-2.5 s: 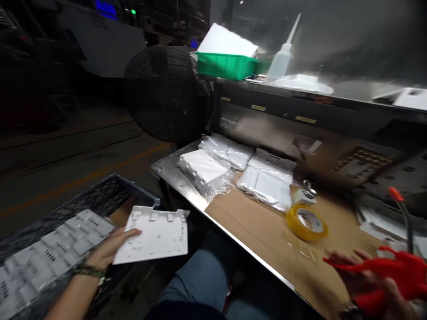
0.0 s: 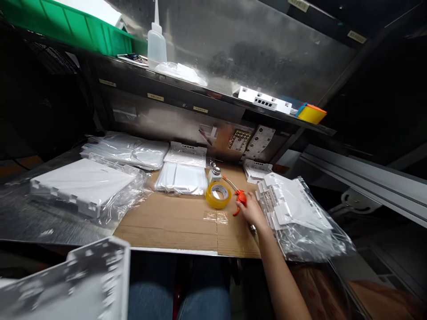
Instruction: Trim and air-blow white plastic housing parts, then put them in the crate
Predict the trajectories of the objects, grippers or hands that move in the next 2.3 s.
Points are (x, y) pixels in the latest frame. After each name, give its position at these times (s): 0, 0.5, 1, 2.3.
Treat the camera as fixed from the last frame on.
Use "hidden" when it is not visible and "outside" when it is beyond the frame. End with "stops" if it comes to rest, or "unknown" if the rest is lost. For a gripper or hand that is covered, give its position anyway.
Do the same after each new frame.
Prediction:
white plastic housing part: hidden hidden (251, 235) (232, 221)

